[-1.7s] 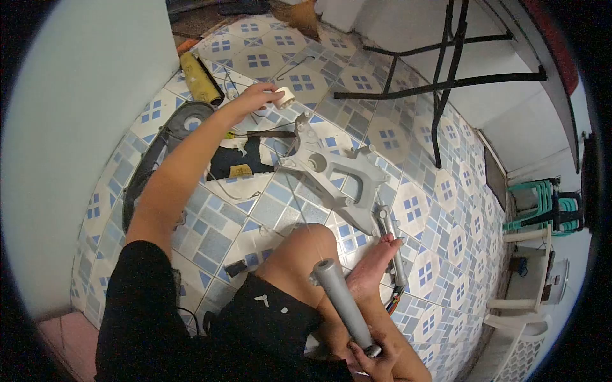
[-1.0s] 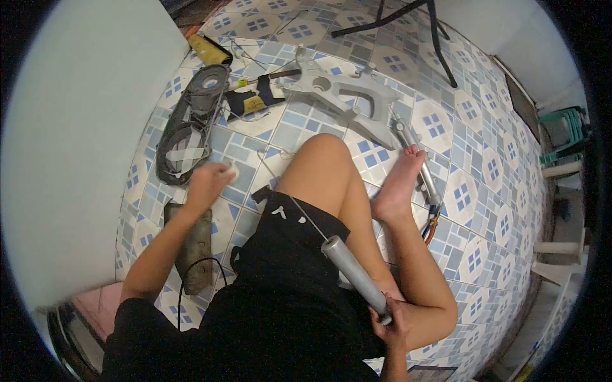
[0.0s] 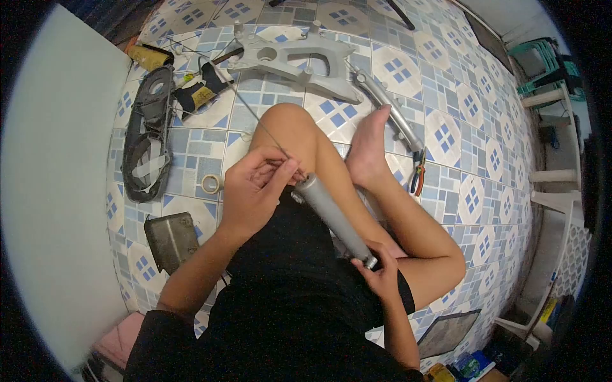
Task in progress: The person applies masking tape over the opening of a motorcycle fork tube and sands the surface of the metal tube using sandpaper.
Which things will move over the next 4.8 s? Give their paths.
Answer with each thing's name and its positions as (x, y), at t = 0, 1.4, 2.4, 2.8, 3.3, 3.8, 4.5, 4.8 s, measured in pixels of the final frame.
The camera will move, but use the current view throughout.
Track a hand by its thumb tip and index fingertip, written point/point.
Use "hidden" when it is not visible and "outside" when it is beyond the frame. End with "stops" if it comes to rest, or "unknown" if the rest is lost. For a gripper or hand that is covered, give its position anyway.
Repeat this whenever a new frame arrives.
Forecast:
silver motorcycle fork tube with wire hook: (334, 219) (450, 222) (482, 204) (442, 200) (385, 214) (383, 197) (374, 192) (366, 183)
roll of cream masking tape: (210, 183) (210, 183) (210, 183) (210, 183) (210, 183) (215, 166) (323, 238) (347, 237)
left hand: (291, 164)/(292, 159) (402, 153)/(401, 145) (350, 304)/(335, 284) (341, 287)/(325, 283) (222, 200)/(216, 201) (217, 181)/(211, 173) (332, 219)/(332, 227) (368, 214)/(363, 220)
right hand: (353, 262)/(365, 245) (510, 278)/(521, 259) (508, 244)/(547, 243) (455, 225)/(463, 209) (369, 258)/(352, 247) (368, 247)/(344, 223) (387, 244)/(399, 202) (375, 264)/(384, 230)

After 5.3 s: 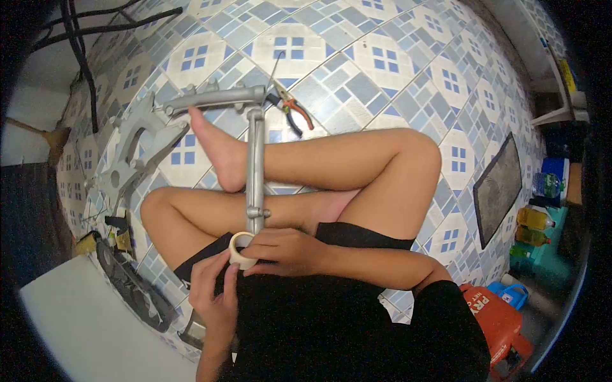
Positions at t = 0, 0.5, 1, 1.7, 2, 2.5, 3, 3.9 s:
roll of cream masking tape: (244, 250) (239, 250) (242, 257) (241, 257) (241, 254) (240, 253) (243, 256) (249, 271)
left hand: (231, 266)/(225, 256) (225, 273)/(216, 268) (223, 269)/(217, 265) (223, 268)/(220, 267) (222, 268)/(214, 260) (225, 272)/(219, 263) (230, 273)/(221, 270) (238, 280)/(231, 275)
right hand: (252, 277)/(245, 256) (244, 273)/(237, 253) (248, 274)/(243, 263) (244, 272)/(241, 263) (244, 270)/(242, 260) (244, 269)/(240, 260) (248, 272)/(244, 263) (249, 288)/(247, 276)

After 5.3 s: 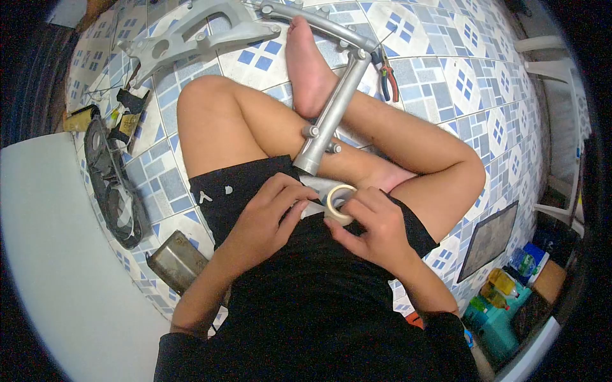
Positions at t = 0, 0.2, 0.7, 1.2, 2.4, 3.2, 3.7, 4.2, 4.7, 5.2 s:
silver motorcycle fork tube with wire hook: (334, 113) (334, 113) (334, 113) (334, 113) (335, 110) (346, 100) (383, 88) (437, 117) (435, 112) (433, 111)
roll of cream masking tape: (341, 203) (351, 201) (348, 204) (355, 248) (376, 156) (376, 156) (376, 156) hidden hidden hidden
torn strip of masking tape: (316, 202) (314, 206) (316, 206) (290, 203) (323, 188) (391, 196) (424, 202) (477, 183) (480, 185) (479, 177)
left hand: (304, 206)/(312, 194) (297, 211)/(310, 195) (326, 212)/(323, 196) (309, 199)/(307, 194) (291, 183)/(295, 152) (344, 155)/(328, 118) (423, 136)/(408, 81) (488, 184)/(489, 138) (489, 192)/(487, 156) (481, 164)/(477, 153)
right hand: (333, 221)/(344, 214) (336, 217)/(348, 211) (340, 218)/(352, 214) (353, 221)/(358, 213) (338, 192)/(344, 187) (396, 199)/(396, 189) (426, 211)/(428, 198) (473, 192)/(490, 183) (483, 193)/(498, 187) (481, 181)/(494, 172)

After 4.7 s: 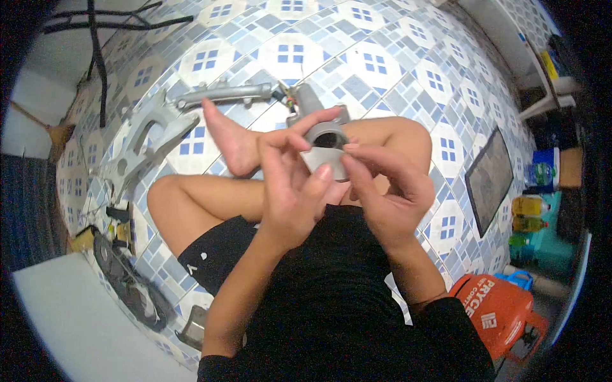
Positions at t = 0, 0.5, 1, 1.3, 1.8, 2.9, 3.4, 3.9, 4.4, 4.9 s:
silver motorcycle fork tube with wire hook: (317, 117) (315, 116) (309, 116) (306, 117) (299, 117) (291, 116) (298, 117) (298, 115) (308, 115) (309, 115)
torn strip of masking tape: (325, 161) (329, 154) (322, 155) (319, 156) (306, 156) (297, 152) (307, 153) (315, 152) (326, 148) (326, 151)
left hand: (332, 162)/(303, 137) (306, 146)/(303, 139) (295, 144)/(297, 141) (292, 145)/(295, 142) (275, 144)/(226, 106) (294, 158)/(269, 143) (284, 147)/(276, 143) (294, 157)/(278, 139) (298, 146)/(289, 140) (294, 146)/(290, 140)
right hand: (349, 163)/(357, 148) (346, 153)/(353, 137) (340, 155)/(347, 138) (339, 153)/(345, 136) (330, 147)/(335, 132) (324, 140)/(330, 132) (331, 139)/(334, 129) (339, 153)/(347, 140) (352, 149)/(354, 139) (349, 149)/(354, 138)

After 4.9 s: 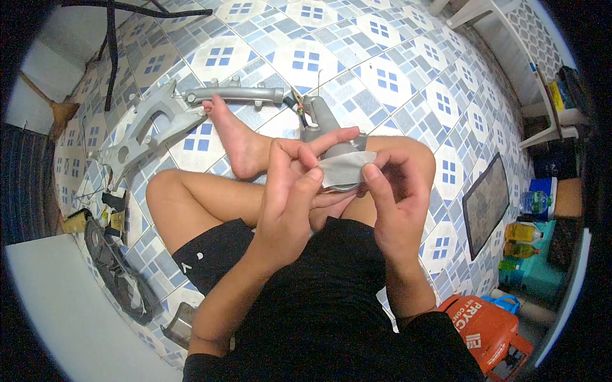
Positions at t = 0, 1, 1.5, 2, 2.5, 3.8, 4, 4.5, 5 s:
silver motorcycle fork tube with wire hook: (330, 130) (334, 136) (338, 140) (340, 146) (339, 143) (334, 148) (325, 157) (321, 156) (317, 158)
torn strip of masking tape: (345, 169) (349, 178) (355, 181) (344, 182) (345, 179) (335, 183) (330, 186) stops
left hand: (316, 161)/(312, 155) (319, 175)/(316, 169) (335, 172)/(332, 168) (323, 176)/(315, 165) (330, 186)/(316, 183) (312, 188)/(297, 160) (309, 191)/(290, 164) (311, 185)/(297, 160) (322, 179)/(319, 167)
right hand: (367, 169)/(372, 159) (369, 179)/(355, 127) (370, 174)/(345, 138) (372, 178)/(338, 155) (361, 183)/(343, 152) (346, 176)/(335, 159) (347, 181)/(331, 162) (353, 177)/(330, 157) (344, 182)/(320, 164)

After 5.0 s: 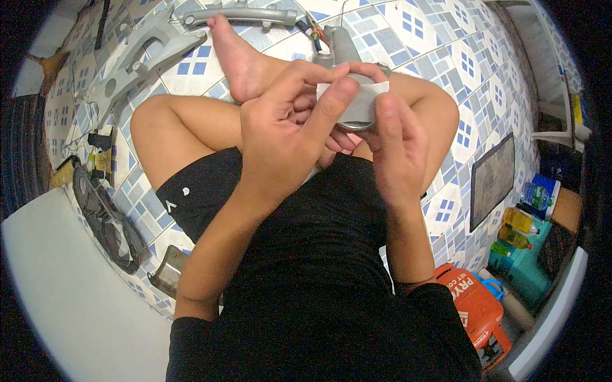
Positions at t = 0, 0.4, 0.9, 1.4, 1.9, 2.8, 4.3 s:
silver motorcycle fork tube with wire hook: (348, 62) (349, 61) (335, 57) (325, 53) (311, 64) (254, 83) (273, 71)
roll of cream masking tape: hidden hidden hidden hidden hidden (320, 112) (278, 106)
torn strip of masking tape: (357, 102) (363, 104) (380, 96) (362, 92) (347, 109) (232, 144) hidden
left hand: (353, 89)/(347, 77) (356, 94)/(351, 85) (359, 105)/(352, 59) (330, 99)/(329, 62) (340, 99)/(324, 89) (219, 128)/(220, 108) (260, 132)/(251, 104)
right hand: (385, 97)/(349, 72) (388, 90)/(358, 68) (418, 100)/(367, 58) (390, 102)/(346, 59) (365, 93)/(335, 67) (253, 157)/(239, 108) (298, 140)/(295, 115)

